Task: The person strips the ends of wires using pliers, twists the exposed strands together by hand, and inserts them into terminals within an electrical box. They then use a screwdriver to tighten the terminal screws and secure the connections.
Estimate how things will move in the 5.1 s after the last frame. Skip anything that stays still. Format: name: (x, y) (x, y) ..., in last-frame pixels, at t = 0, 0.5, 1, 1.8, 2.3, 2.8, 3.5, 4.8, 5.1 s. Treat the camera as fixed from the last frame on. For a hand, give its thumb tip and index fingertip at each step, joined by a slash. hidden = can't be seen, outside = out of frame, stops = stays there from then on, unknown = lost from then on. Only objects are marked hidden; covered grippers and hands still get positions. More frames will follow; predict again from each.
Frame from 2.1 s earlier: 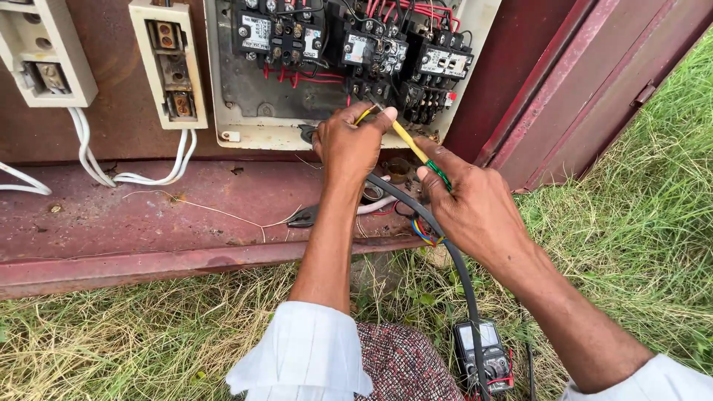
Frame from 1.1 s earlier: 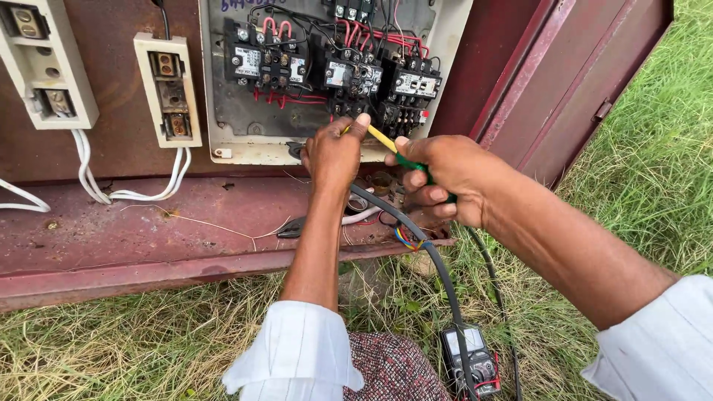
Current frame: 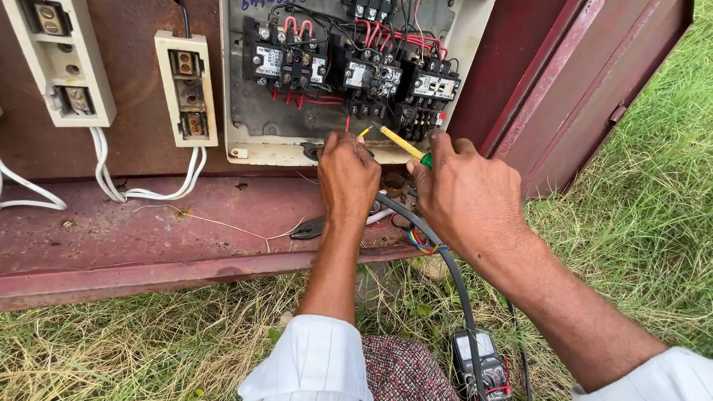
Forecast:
left hand: (357, 151)/(354, 145) (379, 141)/(359, 130) (383, 142)/(363, 125) (361, 145)/(356, 138) (365, 141)/(352, 140) (361, 138)/(354, 141) (362, 137)/(355, 142) (364, 140)/(357, 144) (365, 142)/(359, 147)
right hand: (424, 170)/(443, 153) (421, 169)/(439, 162) (424, 161)/(433, 170) (430, 161)/(439, 150) (422, 161)/(443, 149) (423, 156)/(439, 147) (424, 163)/(438, 153) (426, 168)/(442, 151) (425, 175)/(441, 151)

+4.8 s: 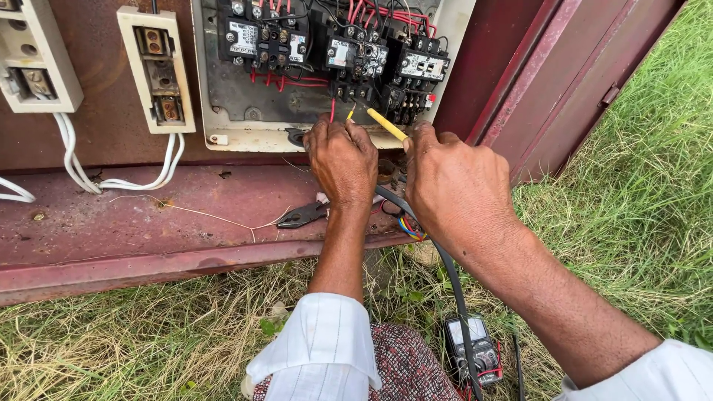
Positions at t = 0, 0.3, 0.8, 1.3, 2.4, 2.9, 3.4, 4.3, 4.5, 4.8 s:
green-handled screwdriver with yellow shaft: (402, 137) (403, 136) (402, 136) (408, 133) (380, 120) (377, 112) (383, 112) (381, 111) (393, 121) (414, 157)
right hand: (411, 152)/(428, 134) (411, 159)/(427, 134) (409, 152)/(421, 135) (413, 151)/(430, 129) (357, 120)/(350, 112) (350, 114)/(350, 109) (352, 118)/(349, 115) (350, 112)/(347, 112) (376, 125)/(372, 135) (412, 183)/(414, 162)

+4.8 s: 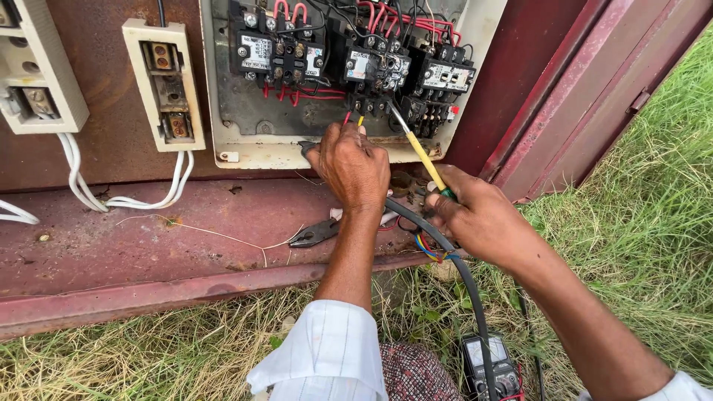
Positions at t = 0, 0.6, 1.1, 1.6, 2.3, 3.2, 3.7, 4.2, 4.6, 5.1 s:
green-handled screwdriver with yellow shaft: (432, 172) (431, 161) (433, 162) (431, 162) (425, 152) (420, 153) (419, 155) (416, 156) (414, 154) (411, 149)
left hand: (358, 140)/(356, 127) (359, 137)/(358, 126) (359, 133)/(357, 124) (359, 135)/(356, 125) (358, 134)/(355, 124) (357, 133)/(353, 122) (371, 127)/(351, 125) (356, 134)/(351, 121) stops
right hand: (431, 199)/(431, 175) (436, 188)/(434, 149) (435, 187)/(434, 150) (435, 185)/(431, 149) (429, 174)/(455, 148) (424, 171)/(451, 153) (430, 180)/(454, 155) (423, 171)/(448, 152) (423, 170)/(450, 160) (419, 162)/(452, 147)

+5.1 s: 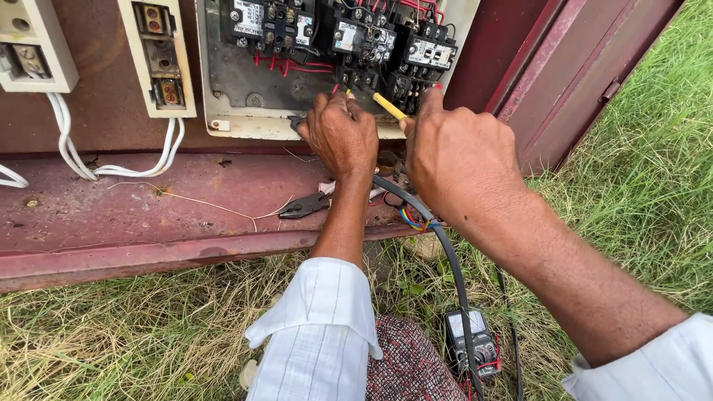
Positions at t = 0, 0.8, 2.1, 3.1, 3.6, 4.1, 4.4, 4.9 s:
yellow wire: (348, 92) (347, 96) (344, 94) (336, 102) stops
blue wire: hidden hidden hidden (327, 105) (354, 107) (315, 121) stops
left hand: (349, 106)/(345, 97) (367, 102)/(343, 96) (377, 120)/(337, 94) (321, 132)/(323, 116) (342, 124)/(347, 108) (354, 116)/(353, 98) (357, 119)/(353, 99) (369, 101)/(364, 105)
right hand: (411, 130)/(443, 117) (417, 141)/(443, 126) (415, 130)/(439, 119) (412, 129)/(426, 131) (415, 150)/(427, 141) (406, 128)/(404, 152) (418, 134)/(430, 126) (408, 119)/(414, 136)

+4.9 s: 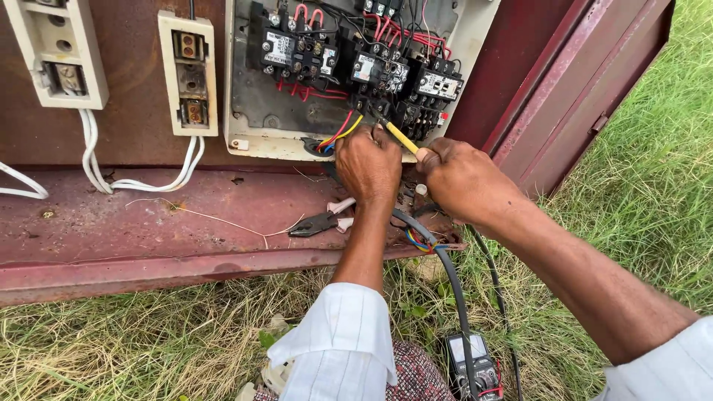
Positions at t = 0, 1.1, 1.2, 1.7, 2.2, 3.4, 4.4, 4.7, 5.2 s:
green-handled screwdriver with yellow shaft: (414, 149) (427, 164) (426, 167) (426, 168) (426, 166) (425, 155) (420, 149) (419, 158) (424, 151)
blue wire: (329, 148) (328, 150) (328, 150) (327, 151) (327, 150) (370, 137) (325, 151) stops
right hand: (418, 148)/(423, 163) (437, 165)/(428, 180) (439, 166)/(426, 184) (442, 164)/(421, 179) (445, 166)/(422, 178) (440, 148)/(420, 169) (433, 177)/(433, 157) (435, 160)/(415, 159) (434, 158)/(443, 157)

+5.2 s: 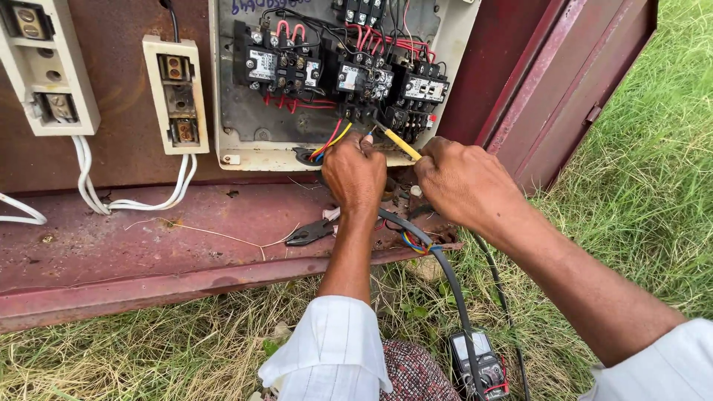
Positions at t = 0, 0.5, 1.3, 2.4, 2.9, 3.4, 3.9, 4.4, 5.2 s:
green-handled screwdriver with yellow shaft: (414, 155) (415, 153) (415, 151) (422, 151) stops
left hand: (365, 142)/(362, 143) (362, 145)/(362, 139) (363, 143)/(362, 139) (367, 137)/(364, 145) (367, 135)/(363, 141) (362, 135)/(360, 141) (364, 135)/(360, 139) (363, 136)/(360, 136) (366, 146)/(357, 128)
right hand: (425, 162)/(434, 160) (430, 153)/(435, 151) (425, 164)/(430, 141) (426, 164)/(437, 145) (431, 160)/(448, 146) (430, 159)/(448, 145) (433, 162)/(452, 149) (431, 166)/(446, 153) (430, 167)/(446, 151)

